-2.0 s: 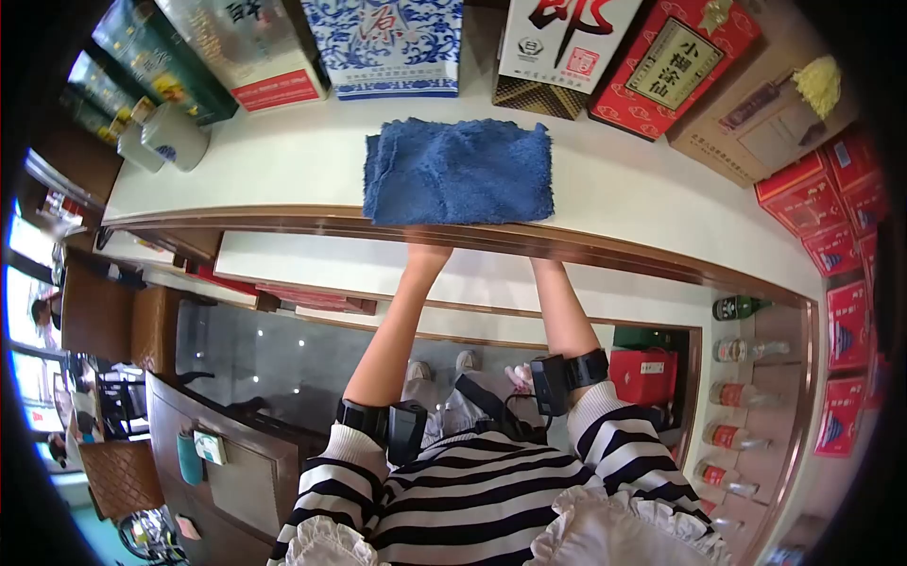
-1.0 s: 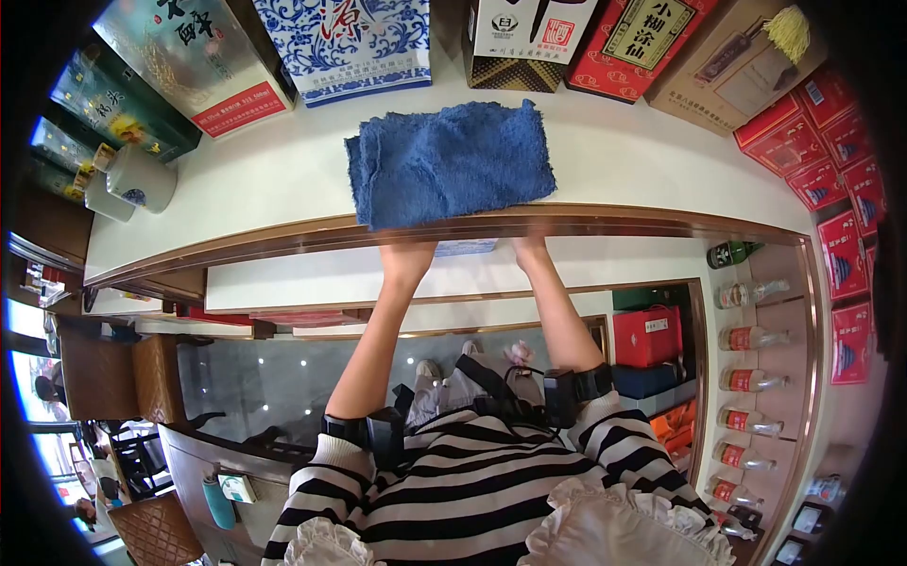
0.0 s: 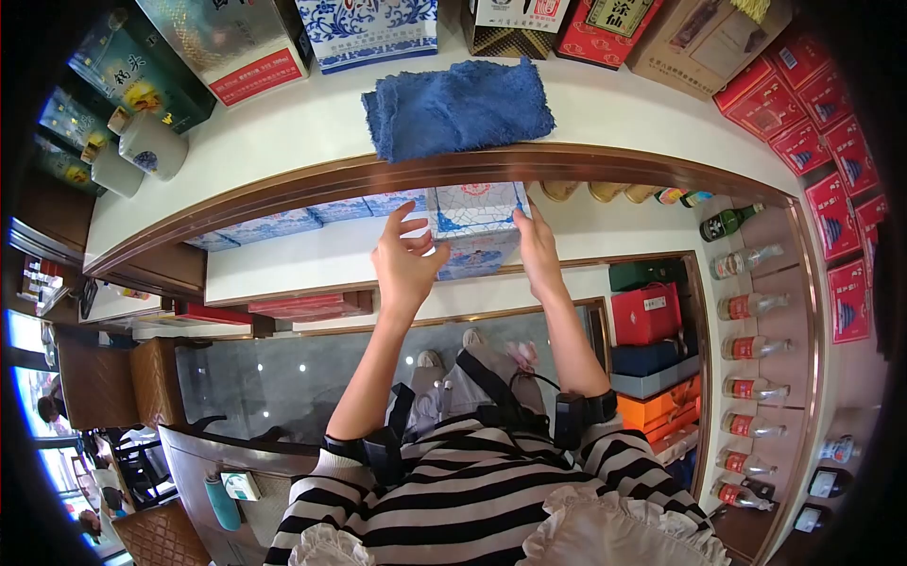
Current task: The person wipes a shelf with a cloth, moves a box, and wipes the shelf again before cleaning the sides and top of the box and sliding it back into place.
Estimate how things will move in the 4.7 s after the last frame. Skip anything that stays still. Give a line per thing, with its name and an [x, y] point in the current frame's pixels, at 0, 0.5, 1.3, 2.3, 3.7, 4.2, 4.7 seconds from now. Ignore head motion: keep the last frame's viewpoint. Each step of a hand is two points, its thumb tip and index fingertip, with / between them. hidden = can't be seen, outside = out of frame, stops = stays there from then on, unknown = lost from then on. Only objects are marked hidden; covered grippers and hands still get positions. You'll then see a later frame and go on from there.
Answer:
blue cloth: [459, 109] [459, 109] [545, 249] hidden hidden [455, 219] [584, 238]
left hand: [446, 247]/[415, 205] [452, 245]/[400, 187] [450, 258]/[402, 196] [465, 249]/[433, 180] [466, 253]/[431, 193] [462, 250]/[433, 202] [460, 258]/[424, 203]
right hand: [520, 211]/[520, 191] [538, 224]/[525, 213] [575, 231]/[559, 208] [494, 175]/[497, 160] [433, 184]/[441, 177] [456, 247]/[440, 227] [589, 215]/[577, 203]

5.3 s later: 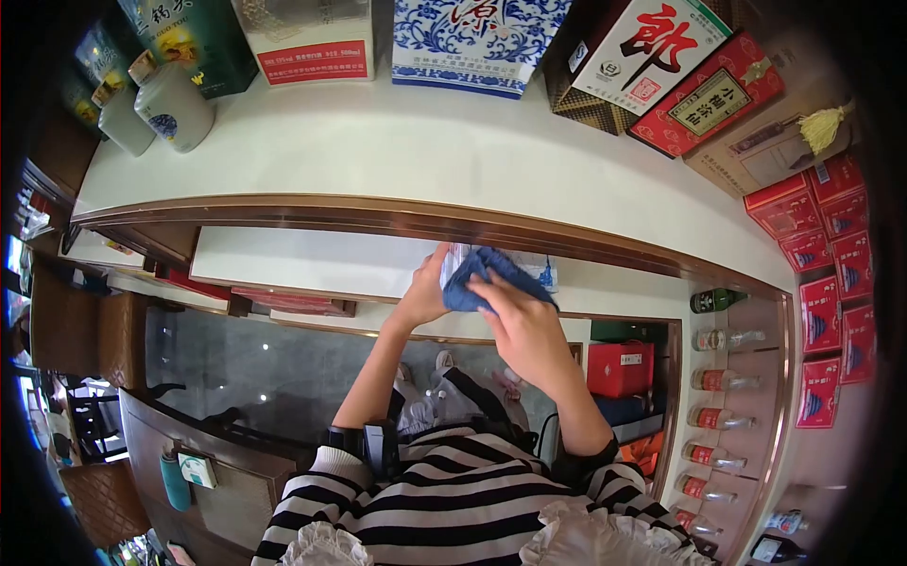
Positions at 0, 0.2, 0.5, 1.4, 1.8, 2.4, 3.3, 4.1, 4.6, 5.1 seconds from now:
blue cloth: [489, 279] [494, 390] [567, 351] [583, 319] [560, 274] [507, 335] [519, 310] [573, 290] [511, 300] [553, 280]
blue and white patterned liquor box: [513, 273] [498, 276] [508, 279] [534, 283] [452, 277] [469, 293] [486, 278] [534, 278] stops
left hand: [478, 302]/[457, 234] [474, 308]/[443, 235] [480, 282]/[473, 233] [523, 272]/[525, 259] [518, 268]/[513, 256] [525, 276]/[511, 267] [507, 282]/[498, 275] [530, 260]/[515, 246] [528, 263]/[514, 238] [537, 267]/[514, 240]
right hand: [486, 312]/[481, 290] [508, 369]/[497, 353] [595, 332]/[574, 325] [616, 313]/[586, 297] [578, 246]/[564, 239] [515, 292]/[506, 288] [532, 283]/[522, 290] [591, 259]/[579, 255] [509, 303]/[510, 299] [560, 253]/[555, 244]

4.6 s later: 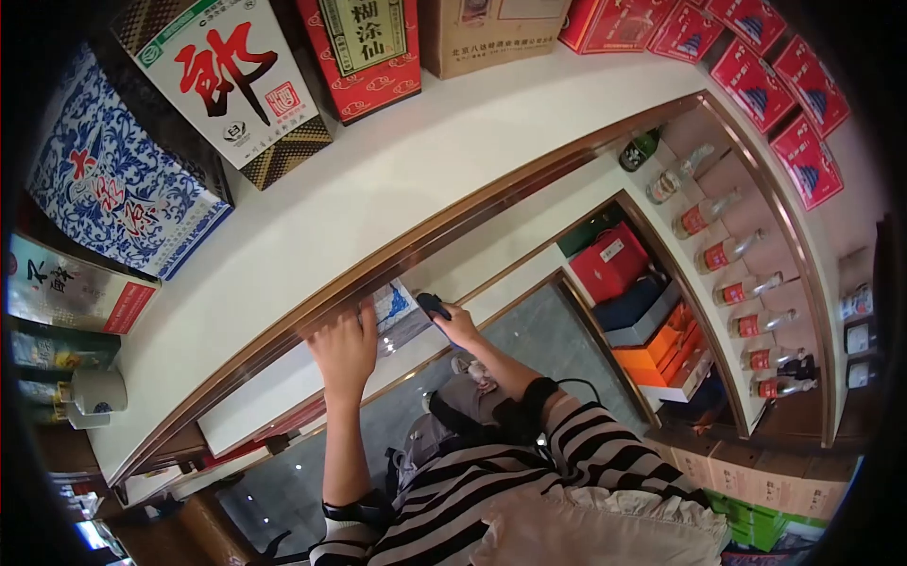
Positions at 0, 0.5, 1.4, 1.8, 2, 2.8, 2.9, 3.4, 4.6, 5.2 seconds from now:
blue cloth: [432, 307] [418, 289] [469, 311] [459, 279] [448, 280] [475, 281] [473, 280] [441, 289] [426, 291] [429, 302]
blue and white patterned liquor box: [393, 314] [392, 313] [381, 315] [379, 320] [381, 321] [379, 322] [377, 320] [377, 326] [388, 316] [391, 314]
left hand: [370, 305]/[346, 292] [380, 302]/[349, 292] [402, 296]/[374, 274] [392, 335]/[361, 289] [386, 349]/[361, 294] [394, 327]/[349, 297] [392, 327]/[351, 289] [379, 346]/[346, 300] [396, 341]/[370, 279] [398, 340]/[371, 278]
right hand: [430, 313]/[433, 306] [403, 265]/[398, 256] [467, 298]/[464, 303] [455, 259]/[451, 267] [435, 247]/[430, 256] [470, 263]/[466, 269] [469, 265]/[468, 272] [438, 269]/[432, 276] [415, 267]/[413, 253] [425, 291]/[422, 284]

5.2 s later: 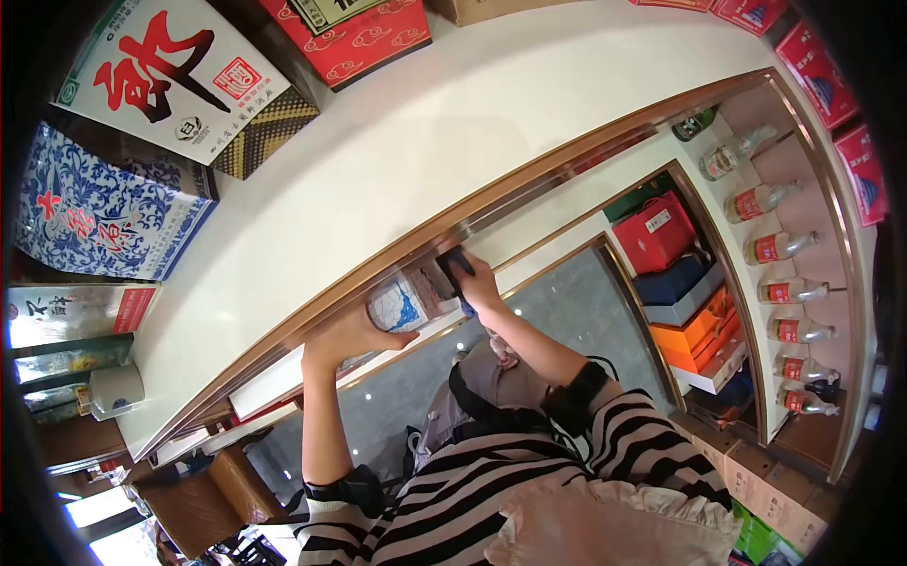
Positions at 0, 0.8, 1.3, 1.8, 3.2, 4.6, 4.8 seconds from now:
blue cloth: [455, 276] [451, 281] [429, 263] [436, 257] [460, 290] [458, 268] [434, 286]
right hand: [451, 264]/[448, 256] [449, 279]/[449, 267] [425, 260]/[426, 243] [426, 254]/[423, 232] [459, 302]/[463, 281] [458, 263]/[453, 253] [430, 282]/[428, 267]

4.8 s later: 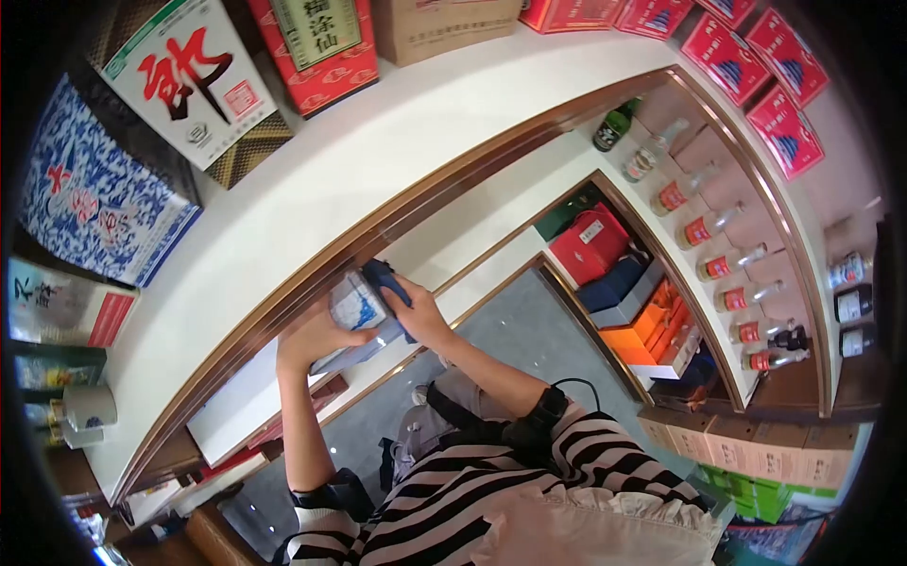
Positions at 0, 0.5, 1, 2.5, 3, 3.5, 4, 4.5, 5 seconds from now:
blue cloth: [388, 293] [429, 277] [424, 325] [425, 322] [418, 328] [417, 328] [413, 312] [437, 282] [425, 275]
blue and white patterned liquor box: [357, 313] [351, 315] [347, 315] [349, 327] [344, 327] [338, 334] [336, 328] [363, 304] [369, 295]
left hand: [370, 337]/[334, 264] [369, 335]/[337, 269] [373, 341]/[342, 269] [328, 292]/[313, 277] [337, 291]/[310, 291] [370, 277]/[342, 272] [363, 283]/[341, 272] [369, 310]/[344, 286] [370, 324]/[342, 270]
right hand: [384, 289]/[381, 277] [423, 267]/[418, 271] [411, 320]/[417, 320] [404, 305]/[403, 301] [397, 306]/[398, 298] [400, 309]/[399, 299] [406, 305]/[404, 298] [435, 268]/[431, 271] [419, 256]/[415, 258]

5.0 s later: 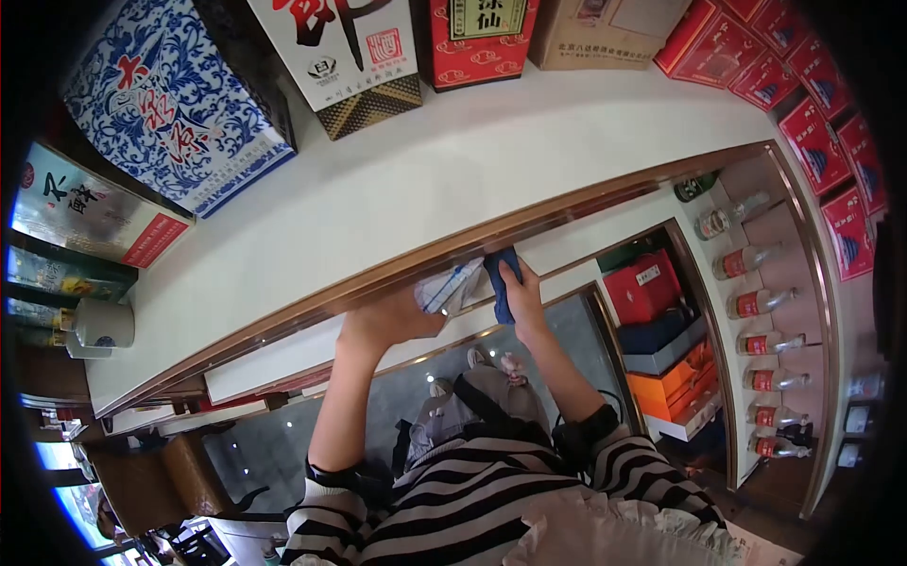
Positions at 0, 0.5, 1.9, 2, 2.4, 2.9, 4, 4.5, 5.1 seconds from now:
blue cloth: [502, 282] [497, 283] [459, 283] [458, 295] [466, 279] [472, 280] [461, 298] [463, 283] [464, 280]
blue and white patterned liquor box: [451, 290] [428, 301] [431, 302] [427, 307] stops
left hand: [444, 320]/[428, 256] [395, 341]/[395, 264] [410, 272]/[406, 258] [410, 271]/[406, 258] [416, 271]/[407, 258] [414, 272]/[408, 255] [412, 274]/[402, 260] [411, 271]/[400, 258] [411, 272]/[397, 255]
right hand: [502, 261]/[495, 261] [499, 272]/[491, 270] [453, 274]/[451, 265] [456, 292]/[456, 285] [461, 246]/[462, 236] [472, 266]/[473, 260] [458, 286]/[460, 274] [453, 273]/[452, 257] [452, 258]/[448, 247]

